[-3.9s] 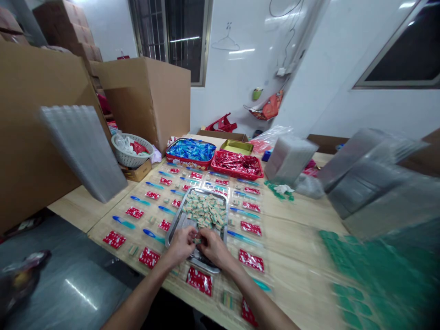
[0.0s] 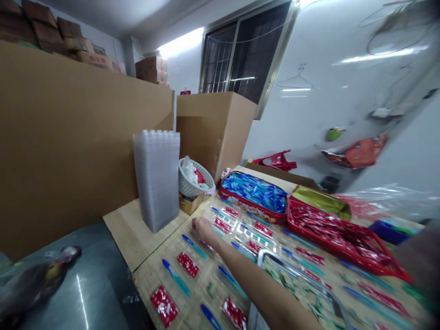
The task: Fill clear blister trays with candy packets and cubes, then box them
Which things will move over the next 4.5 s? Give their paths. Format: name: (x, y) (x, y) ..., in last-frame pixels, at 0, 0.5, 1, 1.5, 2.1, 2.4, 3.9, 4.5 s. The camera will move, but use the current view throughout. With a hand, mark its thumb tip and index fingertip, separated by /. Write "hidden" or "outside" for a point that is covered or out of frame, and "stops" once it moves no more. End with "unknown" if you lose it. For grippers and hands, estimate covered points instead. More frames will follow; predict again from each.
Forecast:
right hand: (195, 230)/(192, 228) (316, 324)/(307, 317) outside outside outside outside outside outside

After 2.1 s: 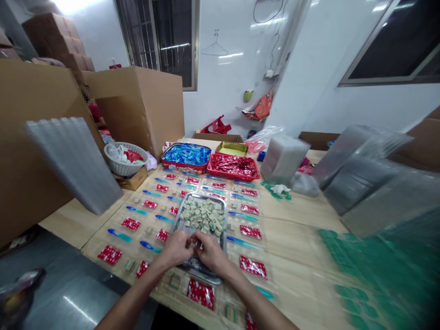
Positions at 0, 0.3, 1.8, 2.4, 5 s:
stack of small green-and-beige cubes: (194, 243) (192, 248) (194, 246) (194, 245) (161, 172)
right hand: (200, 250)/(192, 245) (200, 255)/(193, 251) (199, 255)/(191, 245) (199, 253)/(193, 247) (163, 174)/(162, 173)

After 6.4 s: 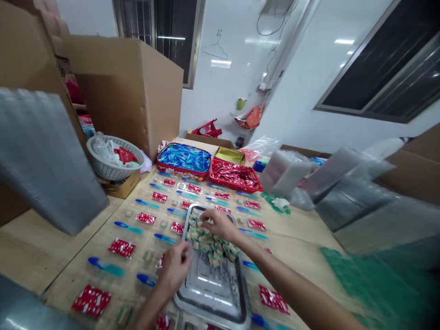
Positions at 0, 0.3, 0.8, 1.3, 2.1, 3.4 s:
stack of small green-and-beige cubes: hidden hidden (212, 244) (217, 277) (220, 293) (216, 296)
left hand: (188, 258)/(192, 254) (195, 254)/(201, 249) (194, 256)/(198, 255) (215, 274)/(211, 266) (209, 300)/(213, 296) (209, 307)/(218, 292)
right hand: (203, 224)/(198, 223) (208, 247)/(203, 245) (212, 245)/(211, 247) (225, 279)/(223, 271) (228, 303)/(225, 302) (220, 300)/(218, 295)

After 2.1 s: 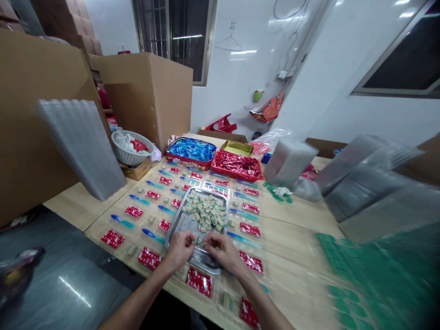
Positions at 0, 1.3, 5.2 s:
stack of small green-and-beige cubes: (200, 242) (198, 245) (160, 175)
left hand: (192, 246)/(196, 244) (192, 251)/(201, 244) (180, 234)/(183, 230)
right hand: (204, 246)/(202, 246) (200, 246)/(199, 243) (164, 176)/(161, 178)

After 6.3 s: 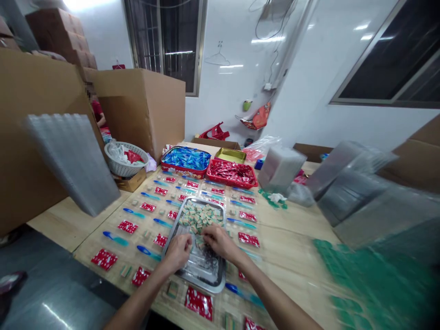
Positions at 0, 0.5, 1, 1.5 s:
stack of small green-and-beige cubes: (204, 237) (198, 238) (197, 249) (197, 253)
left hand: (187, 248)/(191, 248) (186, 250)/(190, 250) (190, 256)/(195, 256) (192, 258)/(197, 251)
right hand: (207, 237)/(202, 239) (206, 245)/(199, 244) (203, 257)/(198, 257) (204, 263)/(198, 256)

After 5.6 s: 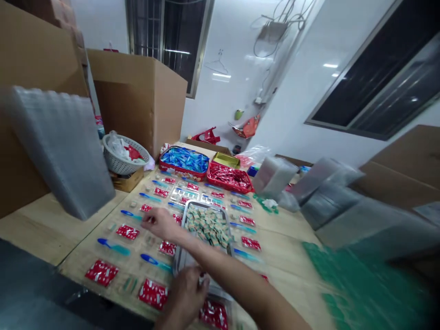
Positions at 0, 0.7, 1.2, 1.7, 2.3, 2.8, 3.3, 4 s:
stack of small green-and-beige cubes: hidden hidden (211, 244) (209, 246) (216, 263) (211, 266) (213, 265) (209, 270)
left hand: (207, 277)/(208, 272) (201, 251)/(205, 247) (206, 254)/(211, 245) (206, 252)/(210, 249) (210, 267)/(212, 267) (207, 272)/(212, 263) (210, 274)/(214, 262) (204, 275)/(209, 269)
right hand: (142, 225)/(141, 224) (218, 253)/(214, 254) (218, 251)/(212, 251) (216, 252)/(210, 248) (225, 270)/(219, 267) (221, 274)/(217, 271) (221, 275)/(217, 271) (217, 280)/(211, 271)

